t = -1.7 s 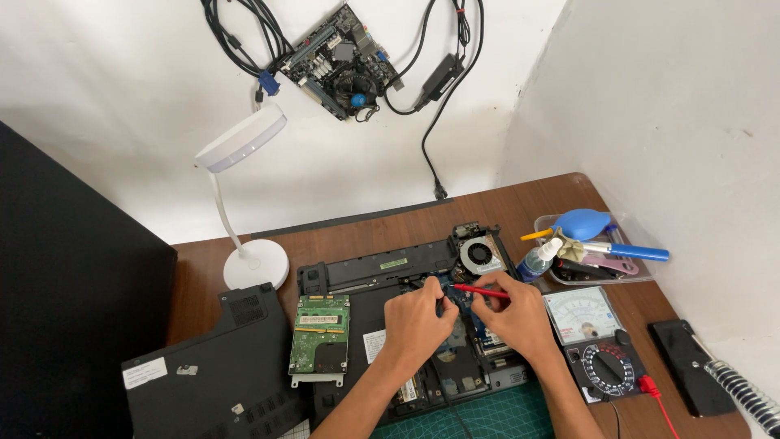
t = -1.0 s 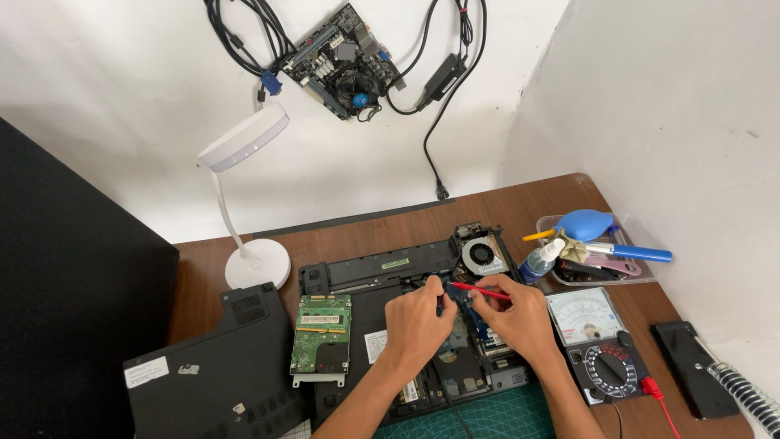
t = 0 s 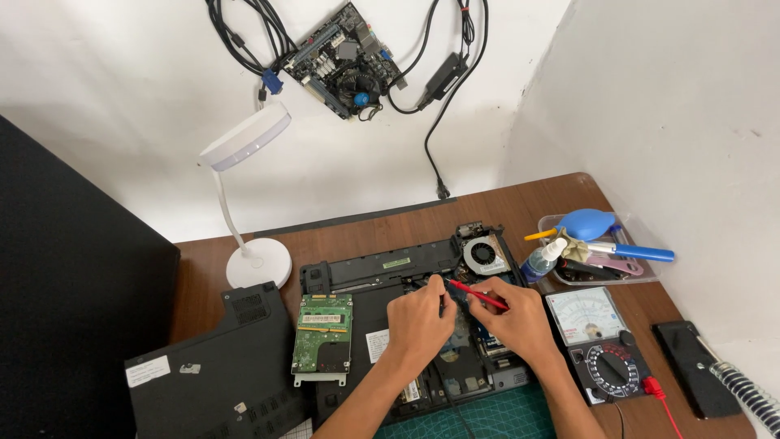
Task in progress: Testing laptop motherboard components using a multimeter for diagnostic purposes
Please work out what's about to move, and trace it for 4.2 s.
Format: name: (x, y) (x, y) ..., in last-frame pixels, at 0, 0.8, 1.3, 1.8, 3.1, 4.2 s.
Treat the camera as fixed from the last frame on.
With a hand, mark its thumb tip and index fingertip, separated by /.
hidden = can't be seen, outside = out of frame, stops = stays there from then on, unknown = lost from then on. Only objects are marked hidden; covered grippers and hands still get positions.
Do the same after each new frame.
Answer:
red multimeter probe: (479, 295) (484, 294) (485, 294) (498, 294) stops
left hand: (445, 293)/(438, 304) (448, 295)/(437, 309) (448, 294)/(437, 308) (455, 295)/(452, 300) (456, 302)/(457, 302) (460, 301)/(460, 298)
right hand: (472, 299)/(470, 292) (479, 297)/(478, 297) (479, 298)/(479, 297) (481, 281)/(490, 294) (495, 280)/(501, 299) (498, 280)/(505, 299)

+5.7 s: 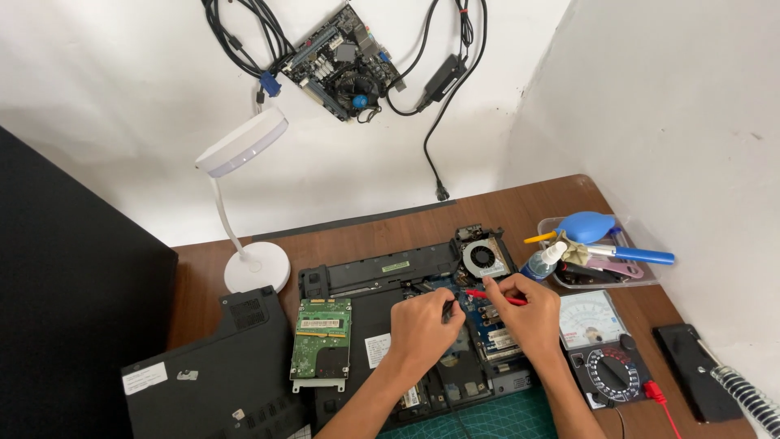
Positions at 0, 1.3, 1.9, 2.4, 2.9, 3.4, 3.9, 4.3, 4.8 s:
red multimeter probe: (498, 298) (487, 295) (484, 294) (483, 296) (476, 296) (471, 286) (466, 283) stops
black multimeter probe: (446, 311) (443, 308) (441, 306) (441, 306) (433, 303) (422, 301) (425, 308) (431, 302) (430, 300)
left hand: (454, 301)/(451, 308) (448, 299)/(446, 309) (444, 295)/(440, 303) (443, 294)/(441, 305) (433, 296)/(433, 296) (432, 304)/(434, 294) (430, 298)/(434, 290) (434, 293)/(438, 288) (435, 293)/(438, 289)
right hand: (487, 281)/(493, 299) (475, 289)/(484, 297) (470, 294)/(478, 294) (469, 294)/(479, 297) (466, 299)/(473, 292) (469, 293)/(462, 283) (466, 287)/(457, 279) (460, 287)/(452, 278) (455, 286)/(453, 281)

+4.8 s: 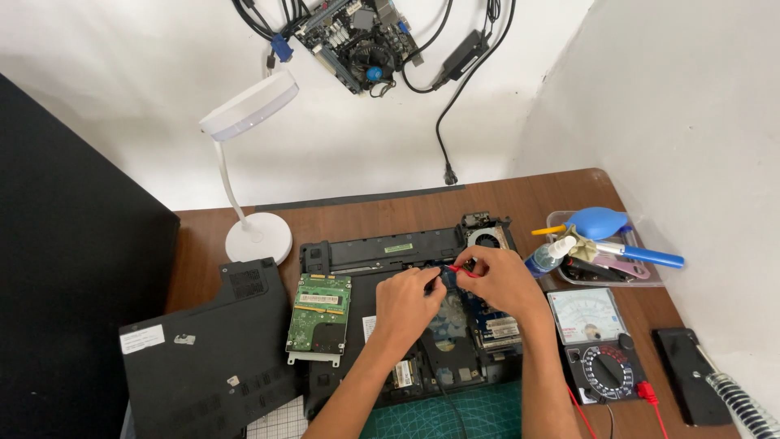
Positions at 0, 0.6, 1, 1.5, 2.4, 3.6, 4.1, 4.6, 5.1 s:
red multimeter probe: (466, 272) (470, 275) (469, 275) (477, 282) (495, 286) (492, 286) (494, 288) (494, 286) (500, 288)
left hand: (435, 279)/(438, 274) (435, 279)/(439, 275) (435, 279)/(439, 275) (438, 279)/(441, 277) (446, 282)/(446, 280) (447, 285)/(448, 280) (445, 282)/(447, 278) (446, 281)/(447, 278) (450, 286)/(452, 284)
right hand: (456, 273)/(454, 268) (459, 277)/(457, 271) (463, 277)/(456, 268) (471, 289)/(470, 273) (478, 288)/(476, 280) (475, 288)/(473, 279) (478, 288)/(477, 281) (477, 289)/(475, 281) (486, 288)/(486, 282)

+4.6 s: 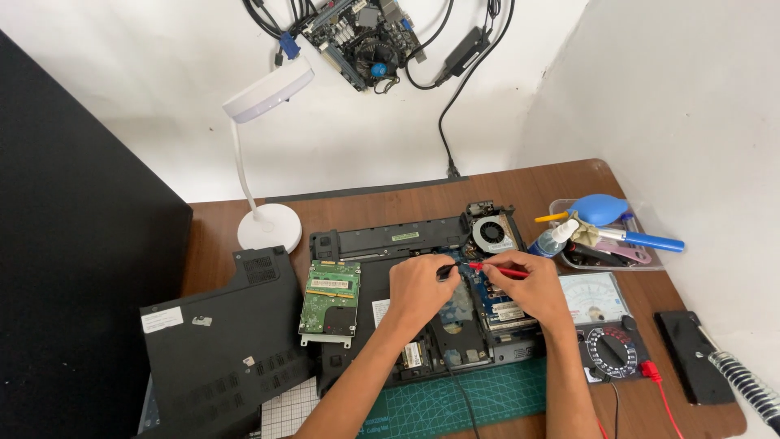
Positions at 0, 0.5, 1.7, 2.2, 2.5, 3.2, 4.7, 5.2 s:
right hand: (484, 273)/(481, 265) (492, 272)/(492, 266) (498, 273)/(497, 270) (494, 272)/(495, 268) (494, 272)/(495, 268) (483, 271)/(482, 265) (475, 268)/(475, 259) (476, 271)/(475, 263)

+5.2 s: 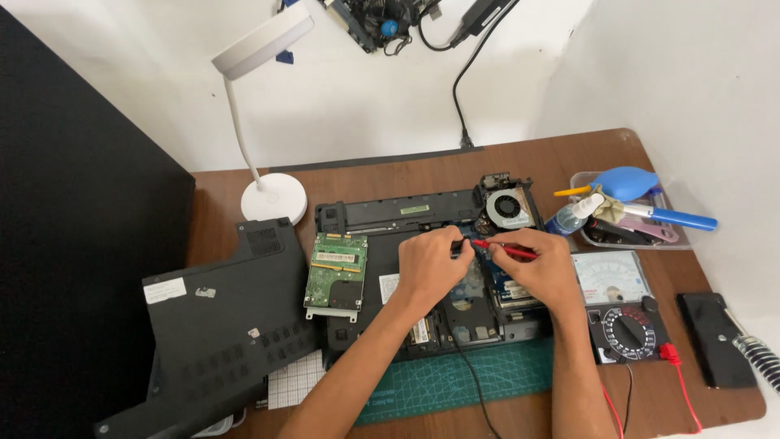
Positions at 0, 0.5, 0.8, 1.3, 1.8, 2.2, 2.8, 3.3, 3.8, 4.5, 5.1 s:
left hand: (464, 241)/(459, 243) (465, 242)/(458, 247) (466, 243)/(460, 247) (466, 243)/(460, 249) (466, 241)/(461, 245) (466, 241)/(461, 246) (466, 242)/(461, 246) (466, 242)/(460, 247) (466, 239)/(459, 249) (463, 244)/(452, 260) (464, 242)/(453, 259)
right hand: (488, 247)/(487, 239) (496, 248)/(496, 240) (497, 249)/(497, 240) (497, 247)/(496, 240) (501, 246)/(499, 239) (498, 246)/(496, 238) (498, 247)/(496, 240) (497, 245)/(497, 239) (497, 247)/(497, 238) (506, 248)/(496, 238) (504, 248)/(497, 236)

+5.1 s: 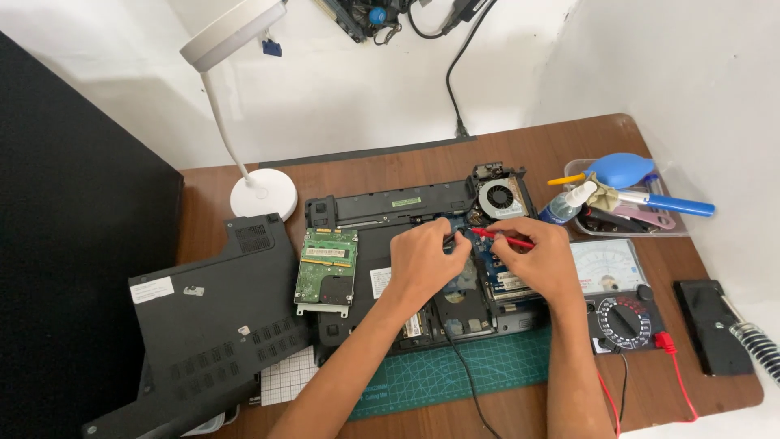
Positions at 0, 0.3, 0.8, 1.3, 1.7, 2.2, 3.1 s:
red multimeter probe: (503, 238) (508, 237) (510, 223) (509, 217) (519, 224) (534, 228) (569, 246)
black multimeter probe: (450, 240) (443, 237) (453, 225) (482, 225) (500, 226) (517, 227) (555, 242)
left hand: (455, 234)/(444, 252) (449, 232)/(440, 252) (459, 225)/(468, 231) (480, 231)/(479, 221) (493, 234)/(494, 225) (518, 240)/(516, 230) (559, 257)/(550, 249)
right hand: (496, 240)/(488, 228) (500, 237)/(490, 224) (508, 227)/(502, 209) (499, 228)/(511, 207) (503, 235)/(517, 212) (526, 237)/(540, 218) (567, 257)/(576, 241)

